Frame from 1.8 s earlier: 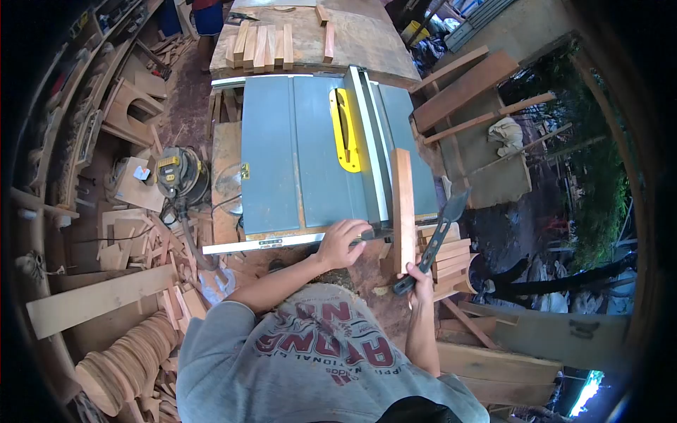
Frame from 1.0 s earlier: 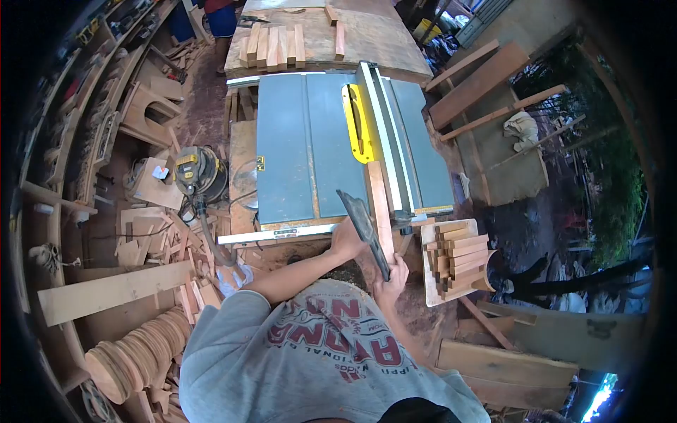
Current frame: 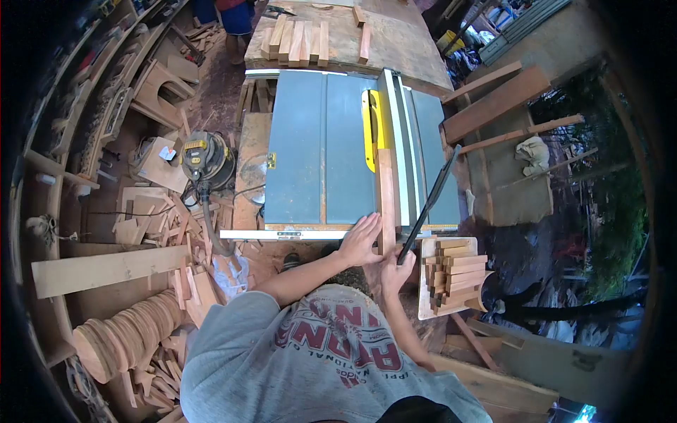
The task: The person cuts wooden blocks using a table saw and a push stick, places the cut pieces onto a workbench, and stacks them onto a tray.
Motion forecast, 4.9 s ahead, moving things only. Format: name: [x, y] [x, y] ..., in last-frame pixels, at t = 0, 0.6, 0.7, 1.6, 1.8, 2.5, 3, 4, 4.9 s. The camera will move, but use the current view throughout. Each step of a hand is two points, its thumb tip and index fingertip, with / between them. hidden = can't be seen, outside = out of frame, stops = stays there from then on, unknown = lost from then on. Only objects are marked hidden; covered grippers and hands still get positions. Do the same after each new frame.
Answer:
long wooden block: [386, 201] [384, 191] [384, 188] [379, 157] [377, 148] [367, 108] [372, 98] [388, 68] [374, 70]
black push stick: [431, 203] [435, 196] [430, 203] [396, 236] [395, 225] [392, 186] [392, 172] [422, 127] [419, 101]
left hand: [384, 256]/[380, 216] [385, 245]/[378, 205] [384, 242]/[378, 203] [384, 213]/[375, 184] [382, 211]/[374, 183] [337, 262]/[345, 263] [316, 251]/[320, 254] [223, 251]/[222, 250] [292, 91]/[270, 93]
right hand: [394, 254]/[397, 254] [399, 250]/[401, 247] [404, 261]/[406, 253] [397, 304]/[406, 272] [394, 292]/[403, 258] [391, 249]/[398, 211] [392, 230]/[398, 195] [431, 163]/[437, 145] [366, 67]/[372, 55]

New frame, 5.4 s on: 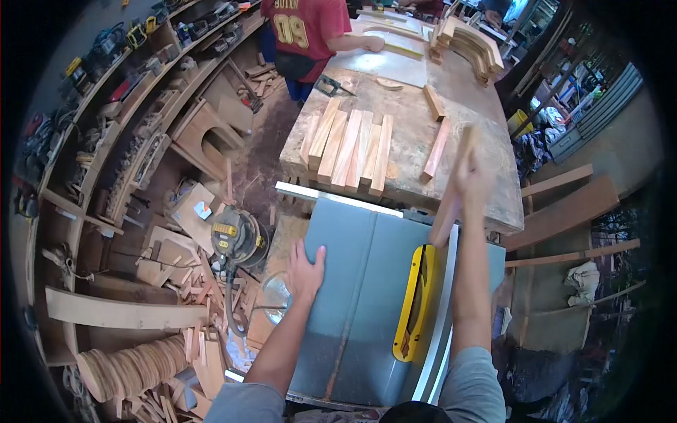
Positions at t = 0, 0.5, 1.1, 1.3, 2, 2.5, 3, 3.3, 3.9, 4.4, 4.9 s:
long wooden block: [453, 188] [339, 149] stops
pinkish wooden block: [436, 149] [436, 149] [398, 140] [358, 143] stops
tan wooden block: [434, 103] [434, 103] [434, 103] [434, 103] [434, 102] [435, 171] [400, 148] [383, 129] [367, 138] stops
left hand: [321, 249]/[298, 240] [322, 249]/[302, 238] [323, 251]/[301, 239] [323, 253]/[301, 239] [323, 254]/[303, 236] [321, 249]/[305, 233] [324, 250]/[302, 236] [324, 252]/[301, 237] [323, 252]/[301, 239] [318, 297]/[304, 275] unknown
right hand: [464, 158]/[472, 150] [377, 115]/[384, 117] [383, 163]/[400, 154] [415, 151]/[419, 151] [435, 115]/[453, 116] [426, 148]/[433, 152] [393, 161]/[406, 156] [366, 135]/[382, 140] [411, 189]/[409, 180] [422, 364]/[425, 357] [405, 353]/[419, 346]

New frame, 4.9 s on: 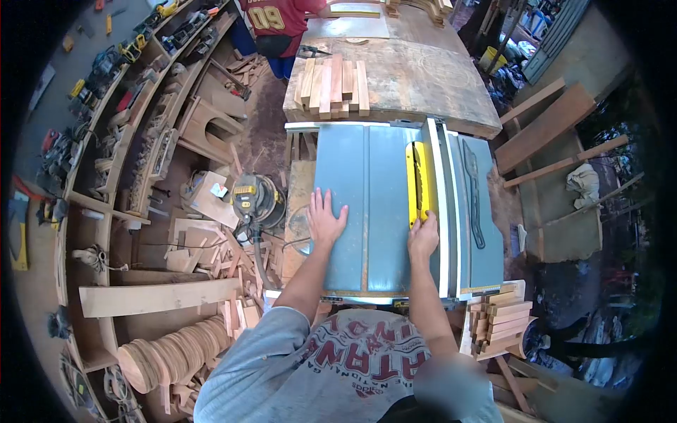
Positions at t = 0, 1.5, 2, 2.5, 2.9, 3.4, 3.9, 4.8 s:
thin wooden offcut: [422, 206] [481, 187] hidden hidden hidden hidden hidden hidden
bunch of wooden blocks: [510, 320] [510, 320] [510, 320] [510, 320] [510, 320] [520, 321] [522, 321] [487, 290]
right hand: [419, 221]/[429, 211] [526, 198]/[532, 190] [301, 272]/[294, 235] [478, 330]/[470, 337] [464, 366]/[463, 366] [504, 339]/[503, 339] [510, 332]/[510, 337] [494, 322]/[506, 307]

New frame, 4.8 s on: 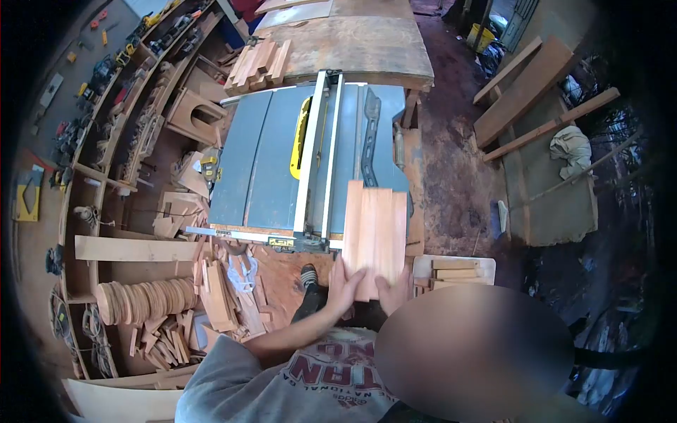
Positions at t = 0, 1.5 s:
bunch of wooden blocks: [374, 238] [396, 203]
left hand: [362, 271]/[340, 254] [445, 311]/[463, 286]
right hand: [380, 279]/[407, 265] [441, 320]/[459, 337]

